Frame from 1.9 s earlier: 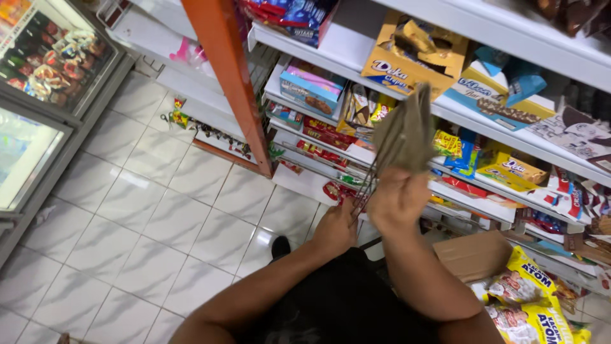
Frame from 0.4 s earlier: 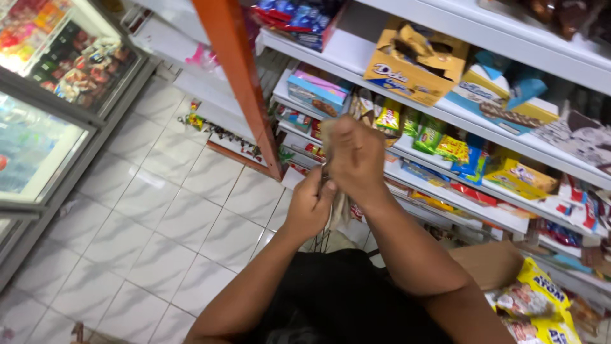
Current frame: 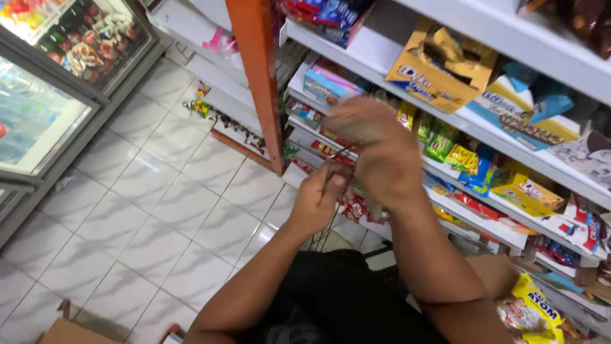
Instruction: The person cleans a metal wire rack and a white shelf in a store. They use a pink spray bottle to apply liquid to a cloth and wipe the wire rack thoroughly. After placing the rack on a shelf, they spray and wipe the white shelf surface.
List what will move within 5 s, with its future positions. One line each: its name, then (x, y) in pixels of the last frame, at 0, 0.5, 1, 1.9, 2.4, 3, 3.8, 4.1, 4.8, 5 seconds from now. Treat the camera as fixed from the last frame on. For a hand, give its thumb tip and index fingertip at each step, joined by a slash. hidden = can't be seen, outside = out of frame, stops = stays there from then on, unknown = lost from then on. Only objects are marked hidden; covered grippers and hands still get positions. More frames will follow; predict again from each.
metal wire rack: (331, 191) (333, 185) (332, 181) (196, 186) (224, 174) (225, 165) (129, 166) (74, 132) (133, 116) (148, 134)
khaki cleaning cloth: (363, 158) (356, 156) (337, 155) (232, 173) (213, 154) (159, 132) (22, 139) (29, 124) (74, 82) outside
left hand: (336, 178)/(340, 163) (341, 183)/(340, 178) (335, 182)/(338, 172) (192, 188)/(210, 169) (220, 169)/(228, 153) (224, 156)/(222, 141) (98, 140)/(137, 143) (123, 134)/(113, 117) (125, 116)/(135, 113) (140, 123)/(147, 116)
right hand: (370, 143)/(347, 131) (411, 105)/(359, 145) (365, 115)/(342, 135) (265, 70)/(228, 107) (225, 75)/(218, 123) (148, 94)/(172, 117) outside/(25, 92) (18, 160)/(48, 65) (62, 57)/(96, 31) outside/(37, 35)

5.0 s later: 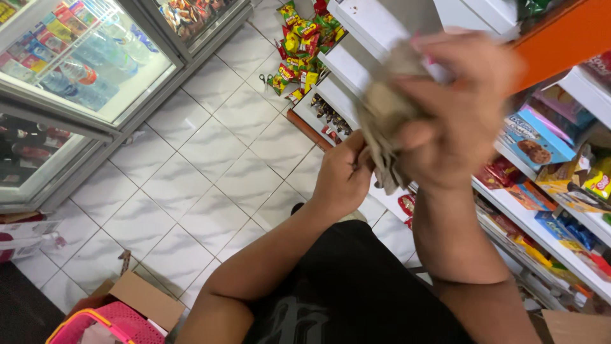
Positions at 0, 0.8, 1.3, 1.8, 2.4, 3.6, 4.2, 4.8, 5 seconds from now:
metal wire rack: (374, 167) (385, 131) (380, 119) (376, 137) (388, 129) (364, 129) (375, 119) (301, 97) (308, 118)
khaki cleaning cloth: (390, 115) (444, 99) (413, 98) (391, 97) (443, 96) (386, 109) (392, 110) (314, 143) (341, 153)
left hand: (367, 152)/(378, 147) (379, 128)/(387, 120) (373, 129)/(379, 128) (377, 135)/(380, 131) (382, 135)/(386, 130) (363, 142)/(377, 118) (380, 150)/(376, 77) (264, 109)/(285, 15) (242, 80)/(286, 0)
right hand: (459, 115)/(451, 87) (541, 36)/(474, 50) (515, 39)/(449, 44) (451, 38)/(407, 88) (500, 63)/(447, 73) (392, 126)/(394, 92) (392, 137)/(423, 43) (314, 161)/(307, 113) (352, 140)/(348, 102)

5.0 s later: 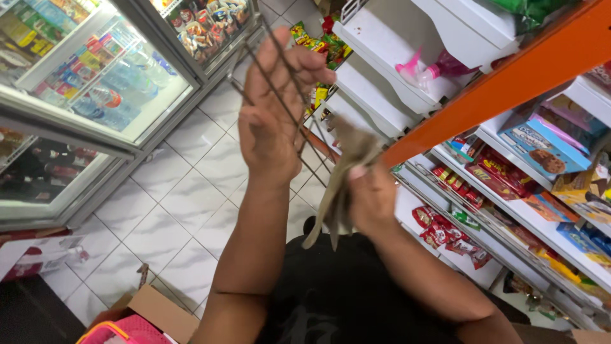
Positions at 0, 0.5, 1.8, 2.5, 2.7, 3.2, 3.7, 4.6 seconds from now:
metal wire rack: (310, 148) (305, 129) (290, 135) (289, 132) (300, 130) (291, 132) (267, 129) (290, 127)
khaki cleaning cloth: (344, 177) (313, 138) (320, 167) (327, 150) (332, 160) (338, 130) (406, 129) (340, 165)
left hand: (246, 118)/(285, 38) (248, 97)/(298, 45) (289, 144)/(314, 119) (307, 137)/(319, 119) (288, 133)/(314, 117) (284, 133)/(312, 130) (259, 134)/(292, 117) (284, 137)/(316, 132)
right hand: (354, 165)/(349, 126) (315, 160)/(321, 122) (327, 167)/(324, 140) (325, 146)/(330, 139) (340, 139)/(335, 136) (329, 146)/(343, 114) (451, 96)/(408, 84) (361, 123)/(346, 137)

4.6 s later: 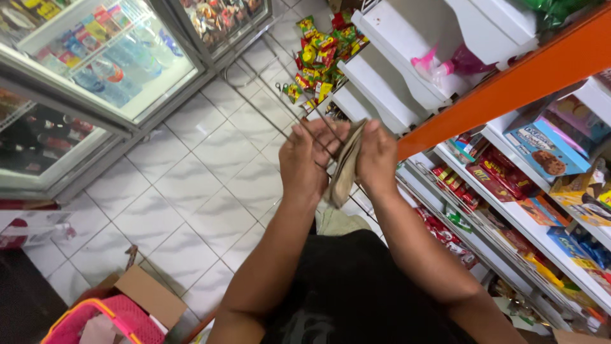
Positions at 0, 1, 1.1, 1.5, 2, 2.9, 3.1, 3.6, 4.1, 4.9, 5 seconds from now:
metal wire rack: (301, 119) (299, 106) (297, 108) (267, 89) (261, 95) (374, 101) (430, 132) (472, 256) (435, 276) (419, 252) (422, 252)
khaki cleaning cloth: (347, 162) (343, 161) (370, 145) (343, 167) (374, 145) (469, 204) (454, 233) (493, 284) outside outside outside
left hand: (294, 129)/(326, 127) (314, 124)/(337, 117) (309, 121)/(335, 113) (297, 113)/(321, 105) (283, 117)/(322, 105) (394, 124)/(418, 135) (435, 156)/(459, 166) (469, 255)/(483, 259) (413, 231)/(447, 234) (405, 226)/(424, 233) (407, 224)/(428, 233)
right hand: (371, 121)/(355, 135) (362, 143)/(356, 152) (397, 129)/(376, 132) (333, 163)/(348, 134) (401, 135)/(382, 119) (501, 216)/(493, 185) (452, 220)/(466, 213) (549, 282)/(504, 280) outside outside outside

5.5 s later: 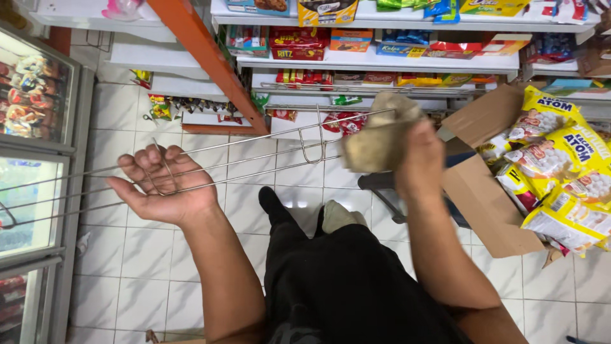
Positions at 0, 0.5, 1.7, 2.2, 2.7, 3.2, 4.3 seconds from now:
metal wire rack: (167, 174) (298, 148) (309, 159) (261, 175) (177, 206) (179, 201) (185, 231)
khaki cleaning cloth: (382, 136) (389, 116) (334, 210) (284, 191) (284, 191) (284, 191) (273, 179)
left hand: (105, 181)/(124, 164) (218, 172)/(229, 176) (298, 151)/(310, 133) (226, 156)/(237, 142) (133, 218)/(133, 201) (160, 212)/(156, 203) (131, 252)/(160, 253)
right hand: (427, 121)/(411, 109) (411, 91)/(411, 96) (353, 161)/(346, 158) (342, 191)/(339, 191) (313, 187)/(314, 190) (286, 195)/(290, 199) (259, 159)/(257, 162)

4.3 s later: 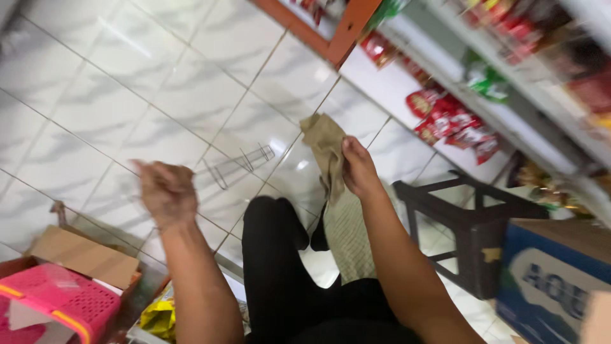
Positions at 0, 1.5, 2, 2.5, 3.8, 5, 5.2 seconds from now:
metal wire rack: (210, 177) (394, 244) (377, 205) (373, 172) (312, 176) (323, 214) (366, 245)
khaki cleaning cloth: (327, 151) (429, 188) (423, 189) (434, 192) (416, 195) (435, 187) (437, 185)
left hand: (127, 166)/(165, 188) (434, 191)/(434, 204) (445, 186)/(433, 170) (452, 129)/(426, 153) (435, 157)/(441, 166) (415, 199)/(406, 212) (426, 205)/(437, 207)
right hand: (346, 142)/(340, 141) (561, 236)/(532, 226) (573, 220)/(550, 209) outside/(610, 236) outside/(566, 225) (581, 246)/(601, 260) (583, 248)/outside

